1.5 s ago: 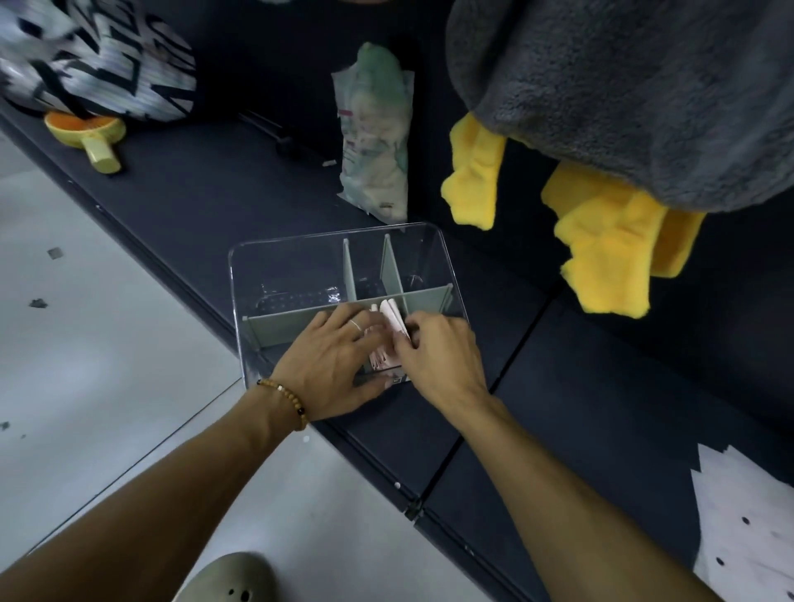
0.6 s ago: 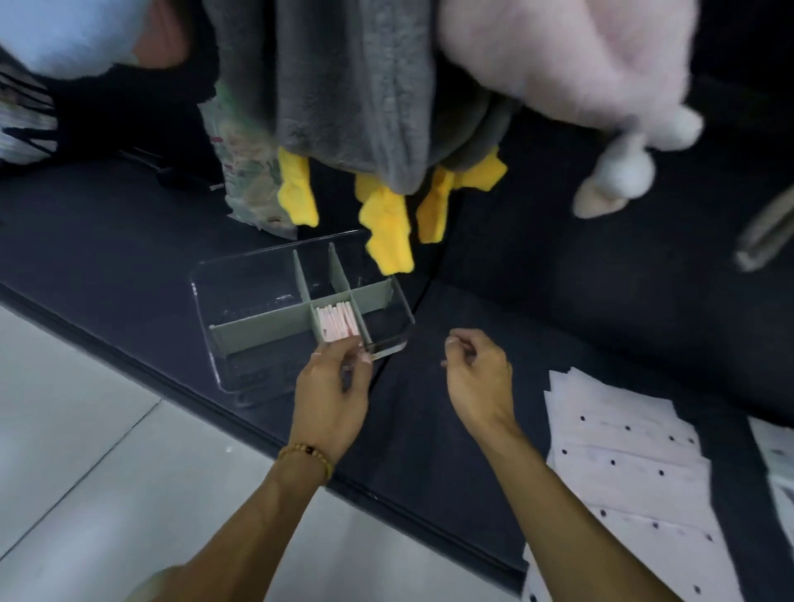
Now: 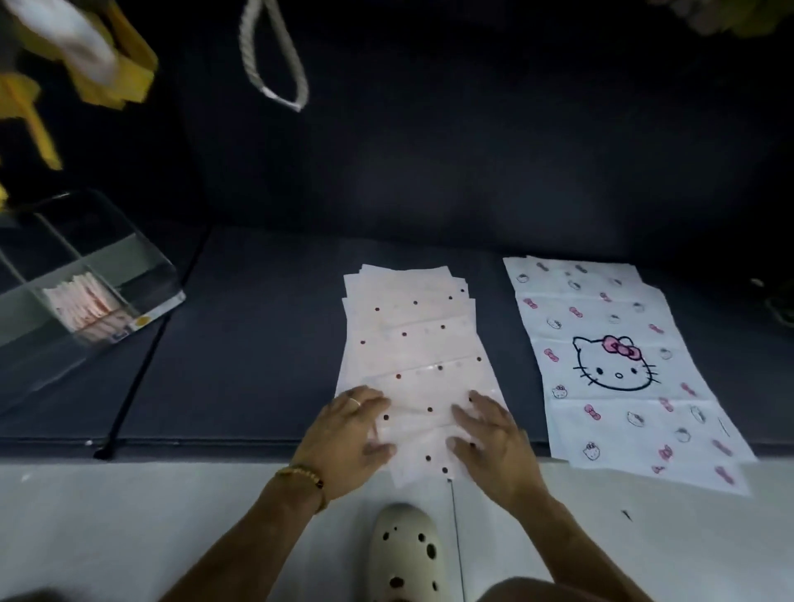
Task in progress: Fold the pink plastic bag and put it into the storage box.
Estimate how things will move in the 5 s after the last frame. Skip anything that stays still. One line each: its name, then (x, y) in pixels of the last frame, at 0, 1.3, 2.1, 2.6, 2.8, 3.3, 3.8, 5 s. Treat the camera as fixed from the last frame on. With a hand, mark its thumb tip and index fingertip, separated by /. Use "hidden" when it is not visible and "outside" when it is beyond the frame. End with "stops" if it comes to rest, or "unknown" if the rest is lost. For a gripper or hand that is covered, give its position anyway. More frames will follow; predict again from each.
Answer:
pink polka-dot plastic bag: (419, 379) (229, 390) (229, 387) (229, 387) (227, 390) (227, 389) (221, 377) (232, 376)
left hand: (394, 438)/(391, 393) (172, 406)/(174, 421) (220, 415)/(221, 386) (218, 436)/(219, 394) (214, 428)/(216, 389) (231, 439)/(225, 401) (207, 416)/(219, 397) (191, 400)/(194, 362)
right hand: (449, 436)/(452, 405) (306, 377)/(317, 382) (306, 362)/(316, 372) (242, 425)/(236, 381) (297, 413)/(283, 379) (295, 401)/(290, 379) (290, 393)/(297, 387) (299, 344)/(306, 347)

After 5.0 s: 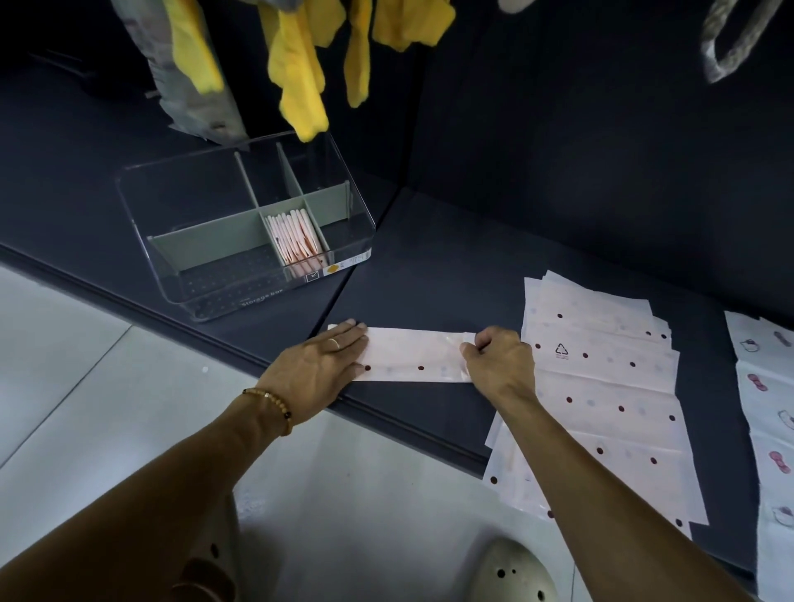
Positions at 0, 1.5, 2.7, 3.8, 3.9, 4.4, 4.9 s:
clear storage box with dividers: (246, 226) (246, 226) (246, 226) (246, 226) (246, 226) (246, 226) (269, 246)
pink polka-dot plastic bag: (409, 355) (405, 346) (409, 365) (416, 378) (418, 380) (368, 300) (362, 244)
left hand: (361, 361)/(369, 325) (367, 378)/(366, 374) (396, 377)/(389, 359) (402, 346)/(419, 313) (416, 352)/(431, 331) (339, 276)/(330, 273) (295, 296)/(302, 296)
right hand: (468, 339)/(474, 345) (394, 401)/(392, 381) (436, 373)/(441, 355) (432, 401)/(442, 360) (431, 402)/(442, 360) (396, 303)/(389, 315) (389, 252)/(379, 255)

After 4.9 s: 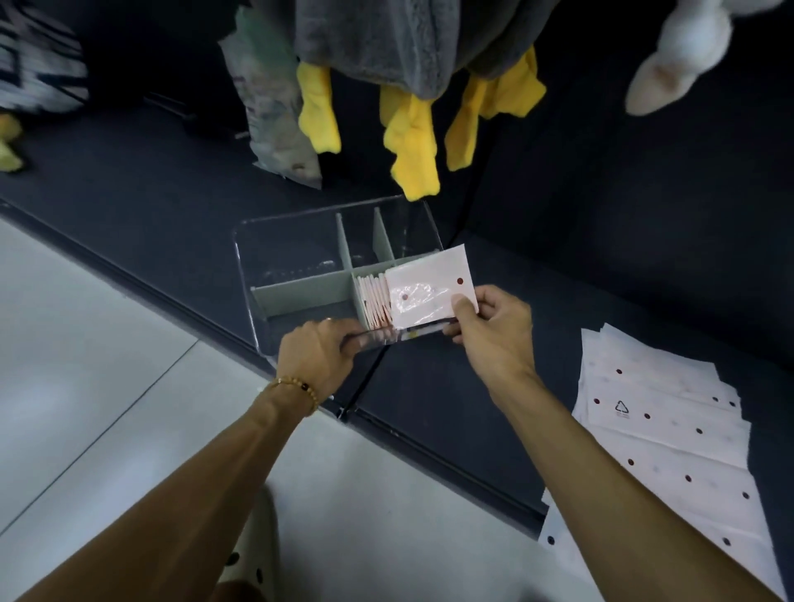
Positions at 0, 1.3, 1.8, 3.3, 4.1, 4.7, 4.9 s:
clear storage box with dividers: (341, 281) (350, 298) stops
pink polka-dot plastic bag: (431, 287) (381, 266) stops
pink polka-dot plastic bag: (676, 469) (676, 469) (705, 492) (532, 440) stops
left hand: (362, 330)/(367, 330) (543, 436)/(538, 414) (647, 526)/(641, 456) (468, 422)/(454, 437) (503, 472)/(514, 433) stops
right hand: (460, 298)/(451, 300) (654, 474)/(662, 452) (713, 545)/(701, 516) (600, 444)/(609, 473) (591, 439)/(612, 436) (591, 499)/(579, 451) (573, 518)/(569, 471)

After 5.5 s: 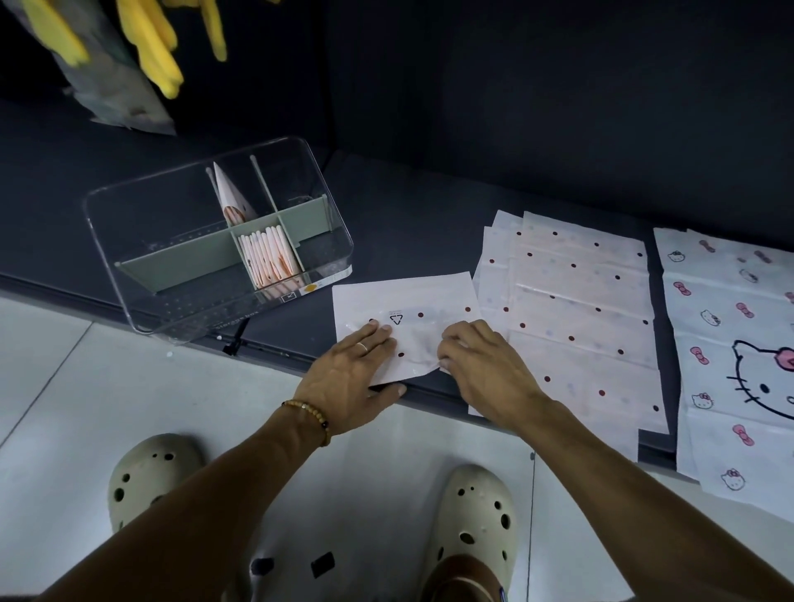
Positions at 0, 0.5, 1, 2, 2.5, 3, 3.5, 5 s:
pink polka-dot plastic bag: (407, 326) (392, 328) (389, 330) (382, 333) (386, 326) (375, 315) (366, 325) (388, 334)
left hand: (403, 381)/(395, 331) (356, 332)/(357, 343) (339, 312)/(314, 320) (346, 352)/(353, 310) (356, 368)/(344, 330) (374, 353)/(362, 359) (362, 330)/(350, 347) (391, 335)/(402, 301)
right hand: (449, 358)/(447, 359) (455, 339)/(461, 344) (445, 308)/(457, 315) (409, 341)/(410, 303) (408, 367)/(406, 345) (397, 347)/(392, 351) (393, 320)/(395, 328) (411, 349)/(415, 318)

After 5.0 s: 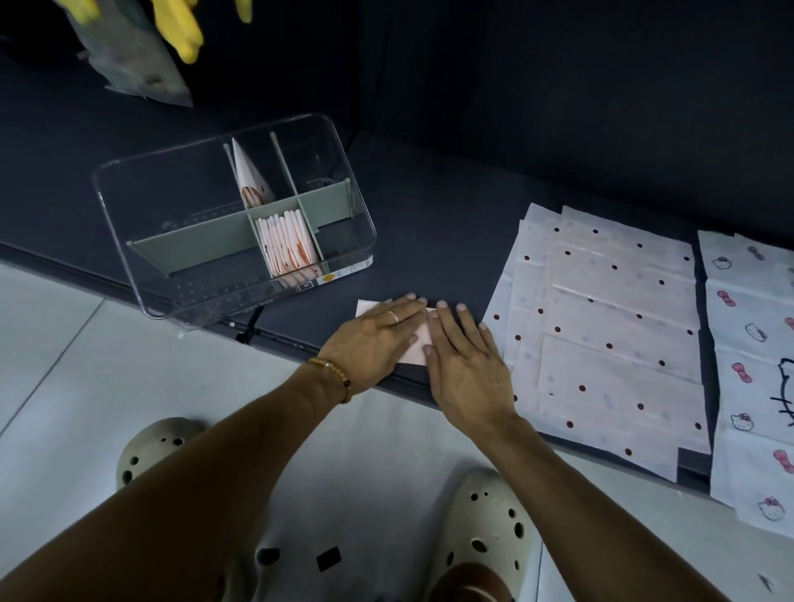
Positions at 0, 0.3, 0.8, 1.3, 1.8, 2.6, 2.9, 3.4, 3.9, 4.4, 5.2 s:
pink polka-dot plastic bag: (409, 333) (394, 331) (400, 338) (343, 208) (272, 145) (289, 157) (283, 141) (256, 167) (265, 172) stops
pink polka-dot plastic bag: (623, 329) (623, 329) (623, 329) (623, 329) (623, 329) (623, 329) (623, 329) (623, 329) (623, 329) (623, 329) (496, 315)
left hand: (412, 332)/(424, 296) (354, 325)/(362, 295) (394, 307)/(396, 302) (289, 192)/(278, 190) (218, 178)/(218, 171) (218, 185)/(214, 179) (216, 184)/(212, 179) (226, 184)/(219, 172) (267, 207)/(277, 199) (539, 344)/(533, 311) (489, 354)/(508, 344)
right hand: (431, 348)/(437, 315) (428, 345)/(435, 307) (429, 344)/(433, 304) (361, 210)/(353, 219) (292, 134)/(292, 155) (306, 157)/(299, 164) (303, 153)/(284, 142) (250, 156)/(257, 160) (386, 172)/(377, 170) (611, 414)/(631, 392) (557, 371)/(567, 335)

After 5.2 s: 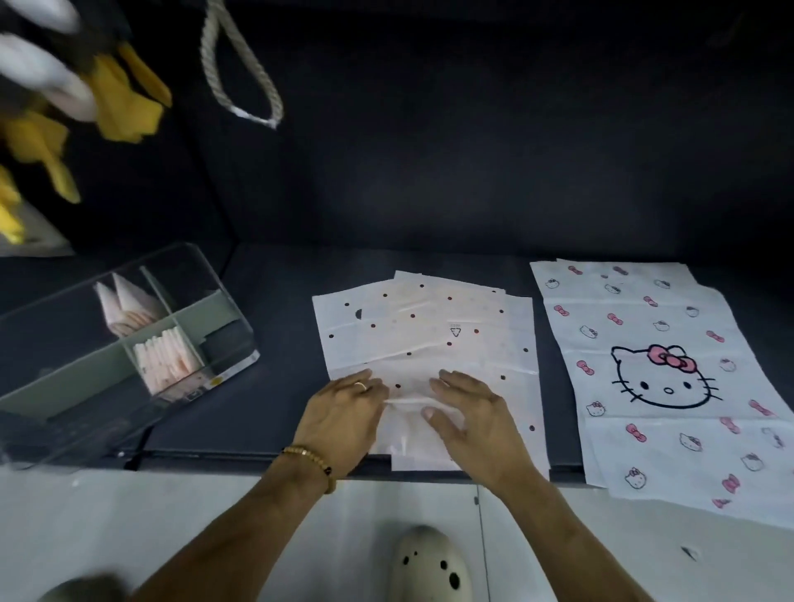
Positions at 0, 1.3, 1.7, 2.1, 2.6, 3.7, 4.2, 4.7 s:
pink polka-dot plastic bag: (385, 372) (321, 409) (323, 407) (323, 409) (322, 410) (322, 411) (317, 392) (317, 392)
left hand: (370, 412)/(387, 398) (254, 421)/(254, 431) (267, 421)/(256, 409) (294, 450)/(299, 409) (294, 452)/(298, 408) (308, 462)/(297, 409) (286, 426)/(297, 407) (265, 390)/(248, 405)
right hand: (422, 410)/(427, 376) (395, 389)/(397, 410) (391, 385)/(395, 404) (391, 391)/(399, 376) (353, 444)/(350, 400) (382, 453)/(383, 454) (360, 432)/(364, 401) (381, 367)/(392, 384)

